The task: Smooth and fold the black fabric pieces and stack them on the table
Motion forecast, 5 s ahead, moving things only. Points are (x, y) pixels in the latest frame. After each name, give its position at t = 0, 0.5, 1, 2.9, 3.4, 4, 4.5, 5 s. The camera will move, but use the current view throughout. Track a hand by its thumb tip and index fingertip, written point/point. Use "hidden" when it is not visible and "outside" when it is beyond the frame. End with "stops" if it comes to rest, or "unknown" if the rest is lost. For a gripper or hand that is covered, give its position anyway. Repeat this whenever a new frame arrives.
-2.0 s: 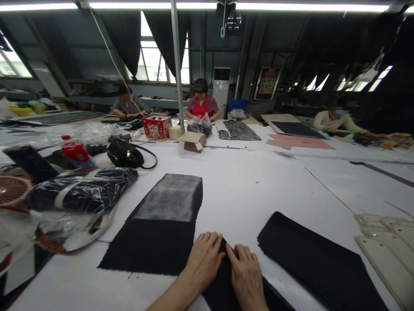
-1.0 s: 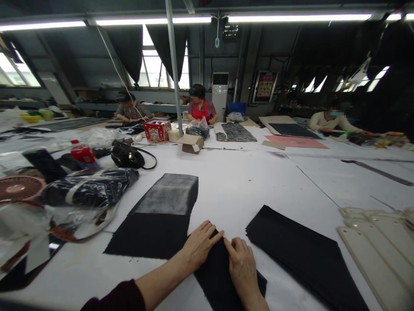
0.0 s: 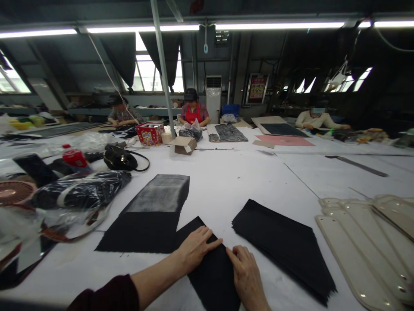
black fabric piece: (210, 265) (210, 267) (210, 270) (271, 239) (262, 225) (283, 240) stops
black fabric piece: (140, 232) (140, 232) (140, 232) (140, 232) (140, 232) (141, 231) (115, 223) (131, 230)
left hand: (209, 246)/(224, 240) (216, 255)/(232, 247) (225, 265)/(241, 257) (255, 205)/(260, 200) (243, 206)/(242, 197) (158, 221)/(163, 222) (106, 211)/(116, 213) (150, 218)/(152, 221)
right hand: (236, 258)/(226, 249) (244, 267)/(232, 257) (256, 281)/(242, 268) (290, 217)/(283, 214) unknown

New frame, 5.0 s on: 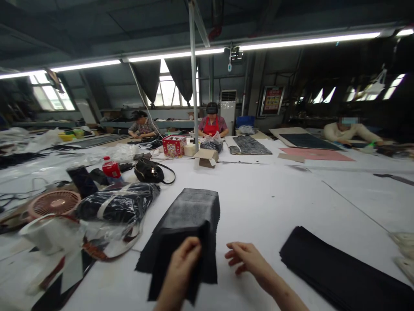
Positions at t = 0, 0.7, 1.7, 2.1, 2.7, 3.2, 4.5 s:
black fabric piece: (180, 261) (268, 309) (260, 301) (260, 300) (263, 310) outside outside
left hand: (202, 248)/(202, 251) (249, 278)/(257, 268) (247, 272)/(253, 256) (247, 270)/(252, 255) (248, 269)/(258, 259) (253, 278)/(263, 268) outside
right hand: (232, 243)/(227, 253) (263, 270)/(254, 267) (260, 278)/(251, 264) (261, 276)/(251, 264) (263, 277)/(252, 263) (278, 295)/(266, 280) outside

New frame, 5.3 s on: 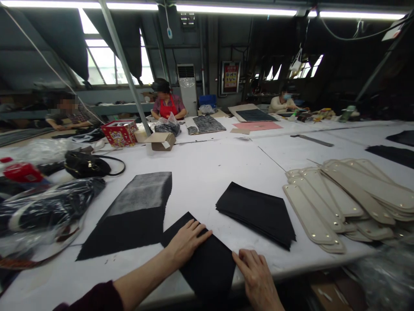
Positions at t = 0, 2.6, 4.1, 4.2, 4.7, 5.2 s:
black fabric piece: (202, 259) (256, 211) stops
black fabric piece: (124, 232) (126, 231) (176, 237) (189, 242) (189, 247) (186, 246)
left hand: (199, 241)/(214, 232) (147, 218)/(152, 217) unknown
right hand: (247, 268)/(231, 253) (182, 224)/(179, 218) (190, 216)/(196, 227) (192, 219)/(198, 228) (192, 220)/(188, 216) (191, 224)/(184, 217)

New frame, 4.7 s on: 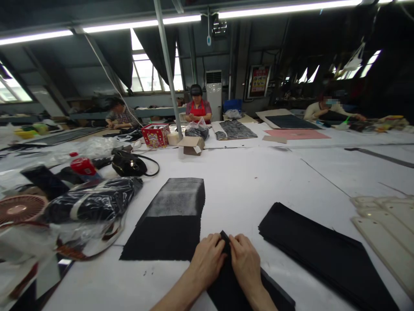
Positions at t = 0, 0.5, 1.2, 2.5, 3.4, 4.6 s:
black fabric piece: (234, 281) (230, 277) (229, 275) (235, 285) (246, 300) (252, 310)
left hand: (223, 255)/(226, 248) (222, 250)/(228, 235) (221, 250)/(227, 236) (220, 252)/(227, 236) (230, 260)/(244, 249) (254, 288)/(271, 278)
right hand: (235, 245)/(229, 238) (234, 250)/(225, 238) (233, 250)/(225, 239) (244, 257)/(234, 247) (275, 287)/(260, 273) outside/(288, 299)

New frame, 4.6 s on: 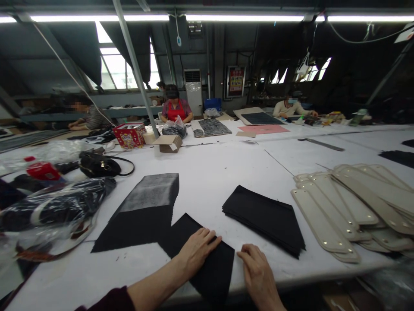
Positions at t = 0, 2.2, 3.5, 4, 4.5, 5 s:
black fabric piece: (201, 258) (251, 204) (266, 216) stops
black fabric piece: (134, 228) (138, 228) (96, 242) (203, 245) (196, 244) (196, 243)
left hand: (210, 248)/(224, 239) (159, 213)/(160, 214) (129, 210)/(133, 210) (192, 236)/(198, 225) (190, 226)/(197, 215) (190, 225)/(196, 214)
right hand: (245, 258)/(233, 250) (214, 208)/(214, 203) (168, 208)/(170, 212) (202, 218)/(205, 224) (201, 221)/(195, 216) (200, 224)/(193, 216)

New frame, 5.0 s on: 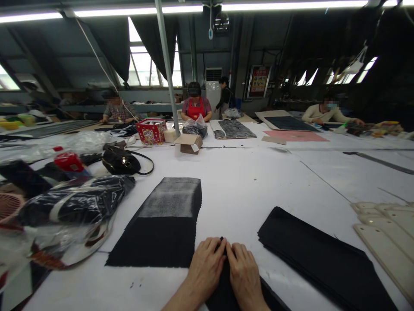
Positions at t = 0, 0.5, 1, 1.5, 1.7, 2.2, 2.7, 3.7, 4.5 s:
black fabric piece: (231, 288) (230, 289) (229, 287) (232, 292) (234, 294) (236, 300) (240, 306) outside outside
left hand: (221, 257)/(229, 242) (221, 255)/(226, 241) (216, 247)/(225, 237) (223, 255)/(228, 240) (225, 259)/(232, 244) (233, 270)/(241, 253) (234, 281)/(250, 265) (258, 305)/(275, 293) outside/(283, 303)
right hand: (234, 257)/(225, 245) (233, 256)/(224, 244) (230, 249)/(221, 238) (241, 262)/(232, 250) (246, 268)/(235, 255) (259, 282)/(246, 268) (272, 296)/(258, 280) outside/(275, 305) outside

